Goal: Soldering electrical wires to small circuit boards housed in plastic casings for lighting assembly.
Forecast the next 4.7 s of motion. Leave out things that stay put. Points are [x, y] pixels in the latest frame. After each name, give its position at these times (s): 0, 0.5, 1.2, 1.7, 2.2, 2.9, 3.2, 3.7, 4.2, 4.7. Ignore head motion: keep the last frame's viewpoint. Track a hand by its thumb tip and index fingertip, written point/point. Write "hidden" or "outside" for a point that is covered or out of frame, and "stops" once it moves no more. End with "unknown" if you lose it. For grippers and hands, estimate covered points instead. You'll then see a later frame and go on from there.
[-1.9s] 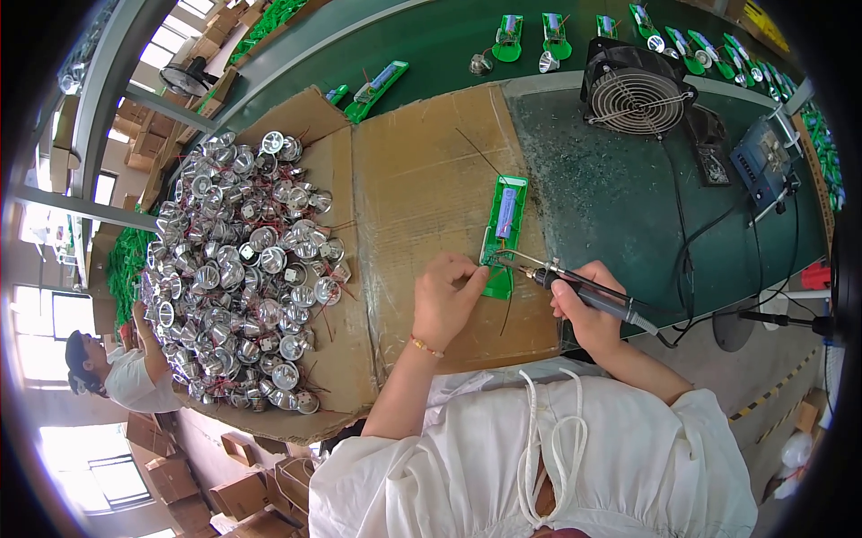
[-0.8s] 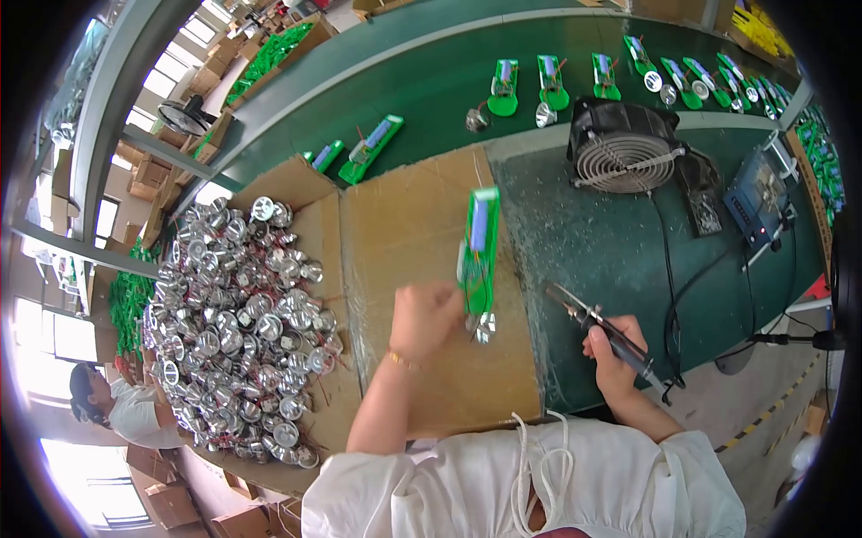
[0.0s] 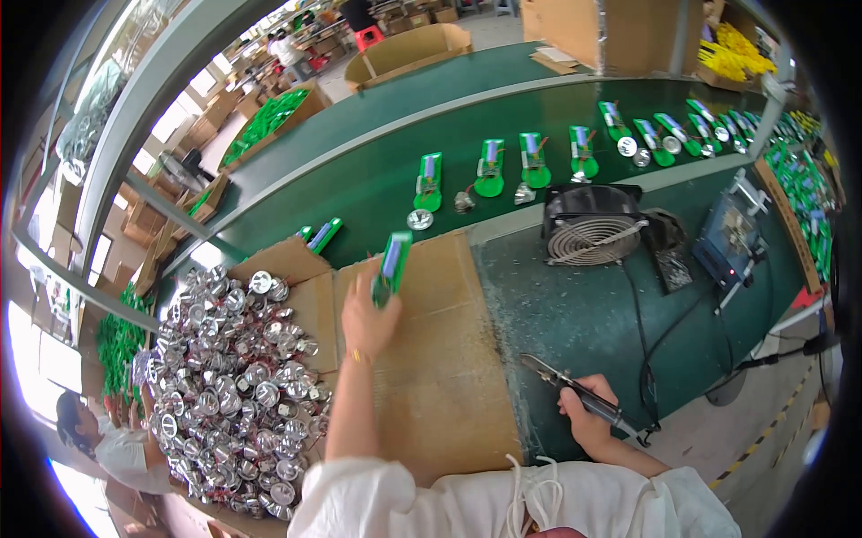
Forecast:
soldering iron: [590, 399] [582, 392] [573, 393] [580, 399] [588, 395] [590, 402] [538, 421] [534, 410] [584, 390] [568, 411]
green casing with battery: [392, 266] [443, 379] stops
silver reflector with wires: hidden hidden hidden hidden hidden [406, 414] hidden hidden hidden [412, 225]
left hand: [391, 296]/[374, 267] [381, 399]/[348, 380] [325, 385]/[310, 373] [348, 389]/[345, 381] [374, 375]/[366, 374] [392, 394]/[393, 394] [440, 409]/[436, 411] [442, 402]/[437, 409] [440, 402]/[434, 409] [398, 397]/[386, 398]
right hand: [562, 390]/[573, 387] [556, 381]/[562, 380] [548, 383]/[553, 380] [551, 386]/[557, 383] [565, 386]/[572, 382] [562, 395]/[570, 387] [512, 424]/[522, 414] [505, 407]/[515, 405] [565, 385]/[577, 371] [543, 403]/[551, 392]

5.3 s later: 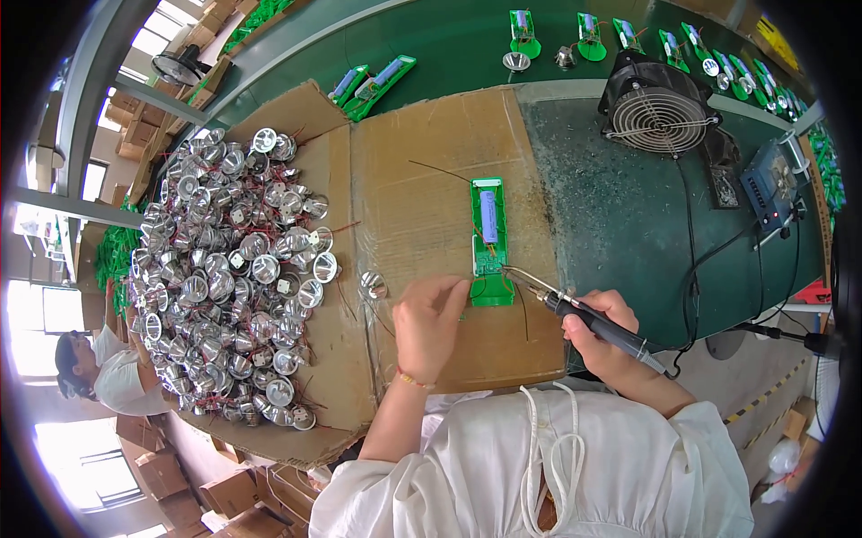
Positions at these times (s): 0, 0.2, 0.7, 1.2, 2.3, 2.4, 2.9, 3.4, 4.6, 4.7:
soldering iron: [597, 323] [596, 321] [594, 318] hidden [636, 302] [637, 300] [643, 286] [638, 301] [596, 305] [596, 305]
green casing with battery: [380, 86] [380, 86] [380, 86] [380, 86] [406, 75] [408, 92] [485, 240] stops
left hand: [463, 286]/[459, 281] [475, 276]/[469, 278] [476, 275]/[472, 276] [477, 276]/[474, 277] [389, 111]/[379, 112] [404, 135]/[397, 137] [386, 310]/[377, 301] [442, 292]/[439, 292] [473, 278]/[467, 281] [474, 279]/[468, 281]

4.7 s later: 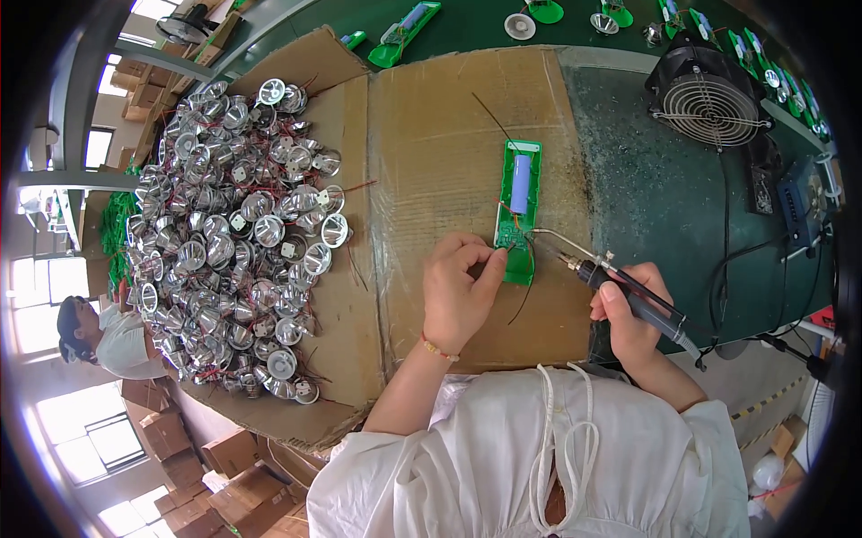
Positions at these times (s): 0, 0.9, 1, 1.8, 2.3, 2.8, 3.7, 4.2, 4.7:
soldering iron: [629, 297] [656, 302] [680, 288] [616, 286] [632, 291] [665, 284] [665, 274] [669, 282] [619, 273]
green casing with battery: [517, 213] [517, 213] [517, 213] [517, 213] [517, 213] [537, 168] outside stops
silver reflector with wires: hidden hidden hidden [497, 294] [500, 294] [537, 253] [509, 30] stops
left hand: [500, 253]/[493, 255] [502, 251]/[496, 255] [501, 251]/[495, 255] [500, 248]/[491, 254] [501, 246]/[493, 253] [503, 221]/[499, 234] [516, 240]/[463, 205] [418, 207]/[415, 211] [493, 231]/[485, 236]
right hand: [605, 284]/[615, 277] [631, 287]/[647, 275] [666, 277]/[685, 265] [589, 274]/[597, 271] [610, 277]/[616, 274] [648, 265]/[651, 264] [649, 255]/[651, 253] [650, 258]/[651, 258] [589, 256]/[599, 255]

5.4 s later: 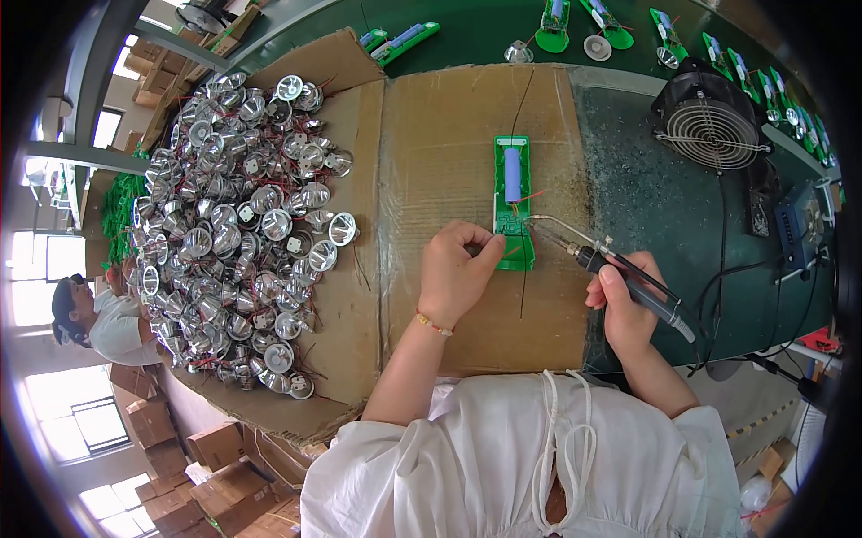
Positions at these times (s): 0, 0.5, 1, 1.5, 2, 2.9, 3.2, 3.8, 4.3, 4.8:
soldering iron: [629, 285] [625, 294] [613, 291] [645, 299] [661, 300] [667, 291] [677, 274] [677, 253] [677, 280] [630, 308]
green casing with battery: [512, 203] [512, 203] [512, 203] [512, 203] [503, 72] [530, 31] stops
silver reflector with wires: hidden hidden hidden hidden [498, 144] [499, 52] stops
left hand: [498, 240]/[490, 244] [502, 243]/[497, 243] [506, 243]/[499, 245] [503, 243]/[496, 245] [489, 96]/[481, 103] [515, 207]/[478, 164] [379, 247]/[375, 230] [391, 214]/[389, 212] [403, 199]/[399, 202] [499, 269]/[491, 271]
right hand: [609, 265]/[614, 263] [605, 276]/[611, 273] [586, 275]/[595, 274] [629, 282]/[636, 278] [637, 279]/[645, 277] [647, 270]/[649, 268] [658, 255]/[656, 255] [671, 242]/[667, 244] [661, 259]/[657, 260] [603, 296]/[615, 290]

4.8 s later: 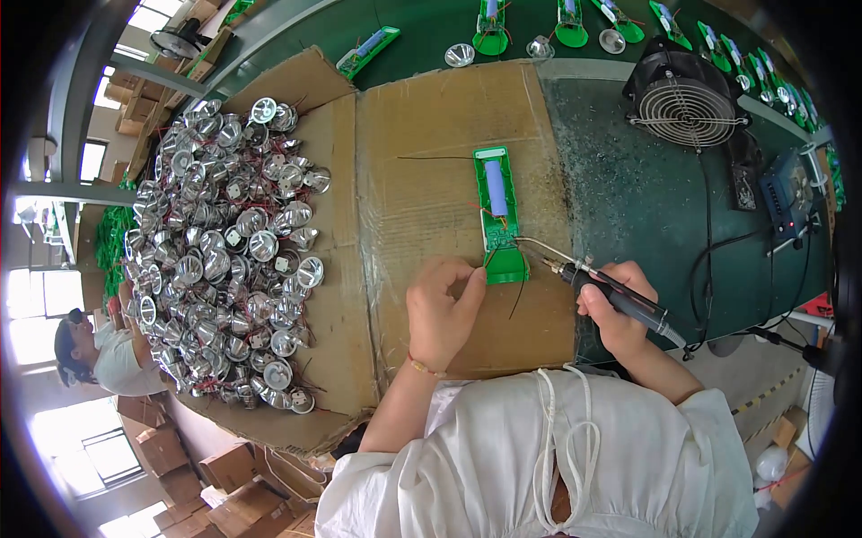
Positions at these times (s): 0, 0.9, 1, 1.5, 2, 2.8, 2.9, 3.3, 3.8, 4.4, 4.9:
soldering iron: [614, 296] [611, 290] [611, 292] [613, 296] [607, 297] [649, 276] [643, 278] [645, 287] [650, 268] [646, 262] [645, 259]
green casing with battery: [498, 215] [498, 215] [498, 215] [498, 215] [498, 215] [508, 155] [492, 89] [492, 12] stops
green casing with battery: [368, 52] [368, 52] [368, 52] [368, 52] [368, 52] [368, 52] [368, 52] [400, 42] [496, 196] stops
silver reflector with wires: hidden hidden hidden hidden hidden [512, 242] [499, 168] [476, 45] stops
left hand: [479, 271]/[472, 273] [478, 271]/[472, 275] [478, 271]/[473, 275] [482, 271]/[478, 269] [492, 268]/[485, 270] [475, 205]/[472, 215] [467, 129]/[463, 142] [392, 65]/[385, 36] [500, 206]/[461, 148] [137, 252]/[150, 265] [187, 204]/[185, 202]
right hand: [585, 287]/[598, 280] [584, 276]/[593, 272] [586, 277]/[594, 273] [586, 283]/[595, 280] [579, 283]/[589, 281] [627, 257]/[633, 258] [622, 259]/[630, 258] [613, 273]/[624, 269] [631, 249]/[633, 249] [633, 241]/[634, 240] [627, 240]/[629, 238]

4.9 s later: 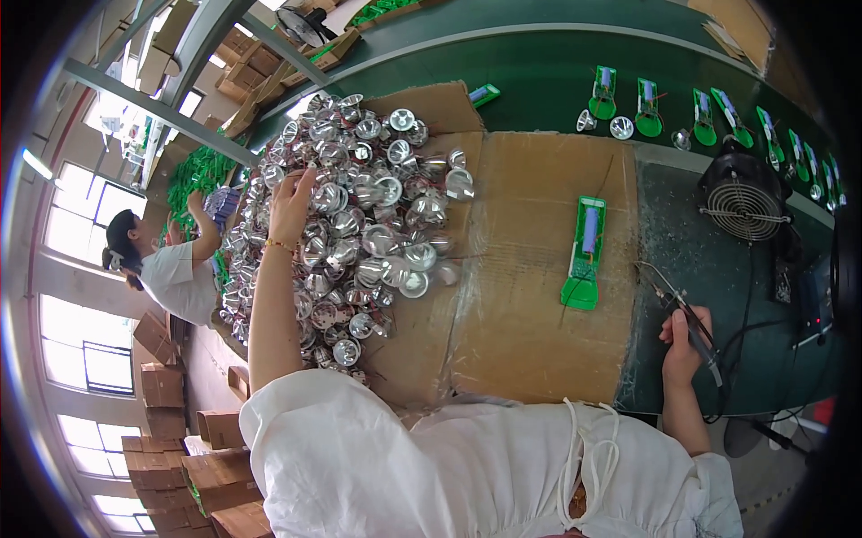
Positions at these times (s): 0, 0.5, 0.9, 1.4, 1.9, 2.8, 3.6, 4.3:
soldering iron: [690, 328] [694, 327] [688, 337] [657, 335] [654, 337] [657, 324] [686, 334] [696, 342]
green casing with battery: [585, 253] [585, 253] [585, 253] [585, 253] [585, 253] [585, 253] [596, 240] [628, 91]
silver reflector with wires: hidden [506, 288] [528, 304] [551, 322] [555, 321] [557, 313] [563, 304] [595, 125]
pile of silver reflectors: [337, 229] [359, 227] stops
left hand: [312, 172]/[306, 171] [528, 347]/[511, 287] [527, 269]/[521, 274] [570, 285]/[563, 285] [572, 286]/[565, 288] [570, 281]/[564, 286] [565, 279]/[559, 285] [572, 143]/[546, 124]
right hand: [679, 308]/[680, 309] [682, 308]/[682, 308] [674, 316]/[676, 315] [633, 317]/[641, 317] [631, 318]/[641, 319] [634, 309]/[641, 309] [671, 316]/[675, 316] [671, 313]/[675, 316]

